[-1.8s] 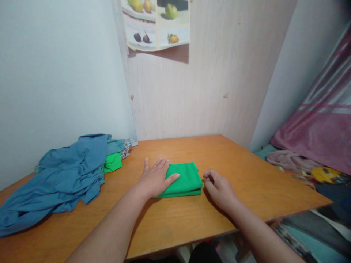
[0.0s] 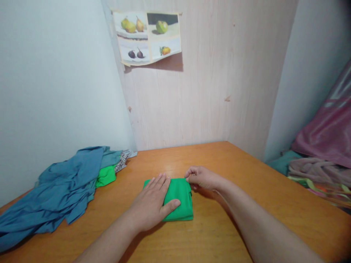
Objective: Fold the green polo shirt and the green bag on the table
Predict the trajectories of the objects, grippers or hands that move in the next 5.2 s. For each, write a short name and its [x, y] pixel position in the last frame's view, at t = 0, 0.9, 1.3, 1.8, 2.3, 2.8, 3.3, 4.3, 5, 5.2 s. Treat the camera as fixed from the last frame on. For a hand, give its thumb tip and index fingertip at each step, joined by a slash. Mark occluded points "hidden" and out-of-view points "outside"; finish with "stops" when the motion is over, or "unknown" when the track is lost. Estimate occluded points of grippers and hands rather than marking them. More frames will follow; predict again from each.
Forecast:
right hand: [188, 182]/[186, 179] [188, 178]/[184, 180] [191, 181]/[188, 183] [191, 183]/[193, 187] [186, 187]/[193, 193] [187, 185]/[192, 194] [186, 197]/[198, 207] [184, 192]/[185, 186] [178, 211]/[178, 185] [177, 211]/[179, 185]

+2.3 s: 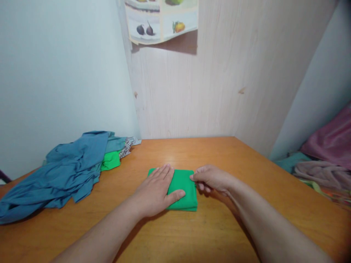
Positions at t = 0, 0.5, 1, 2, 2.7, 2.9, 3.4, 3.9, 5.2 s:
folded green polo shirt: [173, 188] [173, 188] [173, 188] [173, 188] [173, 188] [173, 188] [173, 188] [173, 188] [164, 212]
left hand: [182, 194]/[175, 170] [182, 195]/[176, 171] [183, 195]/[177, 170] [182, 193]/[176, 170] [183, 191]/[177, 171] [184, 190]/[177, 171] [173, 186]/[166, 169] [175, 187]/[172, 173] [161, 213]/[161, 184]
right hand: [191, 179]/[198, 185] [192, 177]/[197, 186] [191, 188]/[202, 200] [190, 184]/[190, 177] [181, 201]/[183, 176] [181, 201]/[183, 176] [180, 199]/[184, 176] [206, 186]/[202, 180] [221, 205]/[218, 183]

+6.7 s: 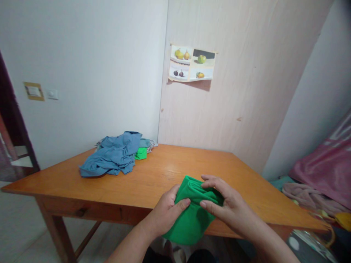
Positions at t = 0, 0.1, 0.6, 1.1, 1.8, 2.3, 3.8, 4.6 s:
folded green polo shirt: [193, 211] [193, 213] [193, 217] [193, 225] [198, 234] [209, 220] [197, 189] [197, 192]
left hand: [191, 200]/[192, 188] [192, 203]/[194, 192] [194, 207]/[194, 199] [195, 207]/[198, 191] [202, 211]/[203, 206] [192, 225]/[193, 204] [185, 171]/[180, 179] [197, 181]/[191, 176]
right hand: [204, 204]/[203, 190] [203, 205]/[203, 193] [202, 207]/[205, 203] [200, 204]/[201, 205] [198, 205]/[205, 208] [220, 195]/[218, 194] unknown

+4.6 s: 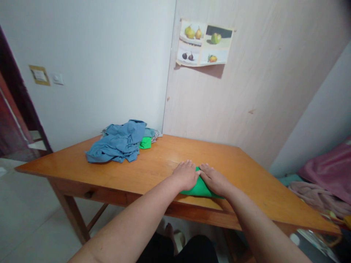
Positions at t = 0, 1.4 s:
left hand: [201, 173]/[196, 168] [182, 162]/[183, 164]
right hand: [199, 173]/[198, 167] [192, 174]/[194, 166]

